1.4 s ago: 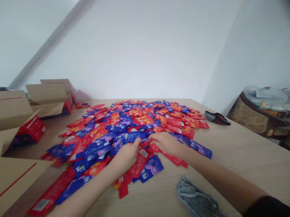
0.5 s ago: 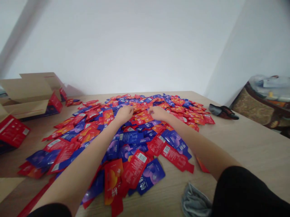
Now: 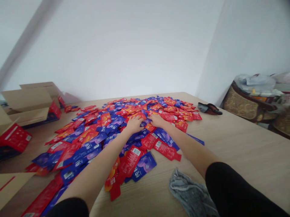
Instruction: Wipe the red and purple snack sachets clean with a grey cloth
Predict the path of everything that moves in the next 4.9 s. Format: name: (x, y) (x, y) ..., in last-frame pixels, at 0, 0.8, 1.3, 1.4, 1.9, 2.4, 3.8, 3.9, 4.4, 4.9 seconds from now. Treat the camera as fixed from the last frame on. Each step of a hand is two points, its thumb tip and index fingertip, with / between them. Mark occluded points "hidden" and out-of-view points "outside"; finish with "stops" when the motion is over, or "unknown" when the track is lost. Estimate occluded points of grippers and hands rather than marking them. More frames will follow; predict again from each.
grey cloth: (190, 194) (190, 194) (192, 195) (192, 192) (152, 198) (174, 177) (149, 208) (158, 199) (182, 196) (183, 201)
purple snack sachet: (145, 123) (151, 196) (156, 211) (157, 208) (156, 203) (158, 205) (160, 196) (152, 207) (158, 201) (158, 203)
left hand: (144, 127)/(143, 121) (139, 210)/(141, 207) outside outside/(149, 215) outside outside outside/(145, 216) outside/(146, 214) (151, 213)/(148, 189) outside/(154, 216)
right hand: (151, 122)/(146, 118) (170, 200)/(156, 198) (188, 210)/(179, 186) (191, 211)/(182, 186) (150, 216)/(142, 194) (171, 192)/(163, 176) outside/(148, 210) (167, 213)/(157, 201) (182, 195)/(177, 189) (187, 198)/(180, 191)

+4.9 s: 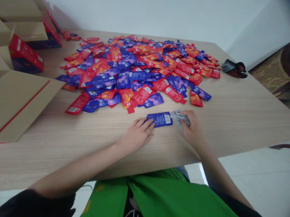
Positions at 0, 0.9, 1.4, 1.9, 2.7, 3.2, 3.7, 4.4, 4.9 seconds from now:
grey cloth: (180, 118) (158, 113) (168, 113) (181, 118) (183, 79) stops
purple snack sachet: (159, 119) (156, 120) (158, 120) (159, 117) (156, 82) hidden hidden hidden hidden
red snack sachet: hidden hidden hidden hidden hidden hidden hidden (165, 55) (154, 124)
left hand: (151, 134)/(154, 125) (146, 131)/(150, 123) (143, 129)/(149, 122) (146, 127)/(149, 122) (147, 86)/(152, 83) (142, 49)/(141, 44) (160, 54)/(162, 52) (158, 53)/(158, 57) (141, 137)/(146, 129)
right hand: (183, 118)/(179, 115) (163, 118)/(158, 113) (172, 119)/(166, 114) (184, 122)/(178, 118) (163, 83)/(155, 82) unknown

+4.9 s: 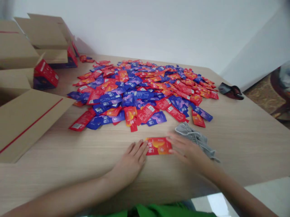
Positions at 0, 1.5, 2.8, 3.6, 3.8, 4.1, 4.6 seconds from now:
grey cloth: (194, 137) (170, 139) (166, 142) (175, 135) (181, 137) (177, 142) (180, 137)
red snack sachet: (158, 146) (158, 145) (156, 140) (159, 140) (161, 139) (162, 135) (159, 148)
left hand: (143, 161)/(149, 151) (146, 161)/(148, 149) (145, 159)/(149, 147) (147, 150)/(149, 146) (156, 143)/(153, 134) (153, 139)/(155, 134) (149, 162)/(151, 146)
right hand: (171, 152)/(164, 142) (171, 139)/(168, 133) (162, 150)/(154, 144) (176, 137)/(171, 131) (180, 136)/(178, 130) (175, 143)/(172, 133) (176, 137)/(175, 130)

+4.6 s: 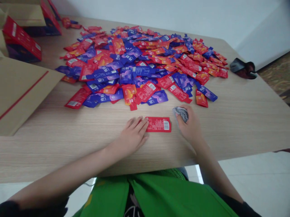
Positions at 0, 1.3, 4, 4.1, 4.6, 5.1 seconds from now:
grey cloth: (181, 114) (162, 115) (186, 116) stops
left hand: (148, 137)/(150, 123) (145, 139)/(145, 125) (142, 43)/(146, 41) (146, 47)/(152, 48) (169, 64)/(172, 65) (145, 125)/(151, 120)
right hand: (176, 114)/(176, 108) (161, 123)/(157, 117) unknown

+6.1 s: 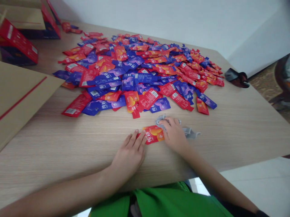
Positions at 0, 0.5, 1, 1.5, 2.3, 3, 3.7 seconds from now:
grey cloth: (165, 122) (161, 126) (161, 128) (159, 131) (177, 130) (180, 130) (161, 122)
red snack sachet: (154, 134) (152, 134) (150, 136) (151, 135) (157, 131) (163, 126) (148, 133)
left hand: (143, 150)/(147, 138) (139, 148)/(145, 138) (141, 150)/(144, 137) (139, 156)/(144, 137) (138, 155)/(146, 136) (152, 131)/(154, 128) (145, 150)/(146, 138)
right hand: (164, 129)/(158, 124) (158, 132)/(153, 128) (155, 135)/(151, 131) (156, 142)/(149, 138) (176, 138)/(170, 135) (181, 136)/(176, 131) (152, 132)/(148, 126)

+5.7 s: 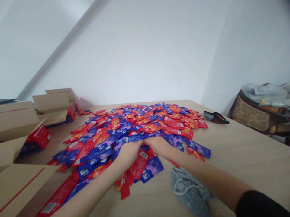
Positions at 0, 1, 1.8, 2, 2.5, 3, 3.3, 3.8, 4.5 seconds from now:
grey cloth: (189, 190) (189, 190) (189, 190) (189, 190) (189, 190) (189, 190) (191, 183) (187, 190) (196, 203)
purple snack sachet: hidden hidden (173, 144) (170, 142) (146, 202) outside outside outside outside
left hand: (135, 146)/(142, 142) (141, 117)/(143, 117) (170, 143)/(173, 140) (167, 140)/(167, 138) outside outside/(160, 207) outside/(148, 214) outside outside
right hand: (149, 144)/(144, 144) (152, 118)/(153, 117) (177, 147)/(173, 143) (175, 140)/(169, 137) (152, 211)/(142, 213) (180, 209)/(168, 208) (184, 199)/(178, 181) (182, 191)/(175, 176) (179, 206)/(171, 190)

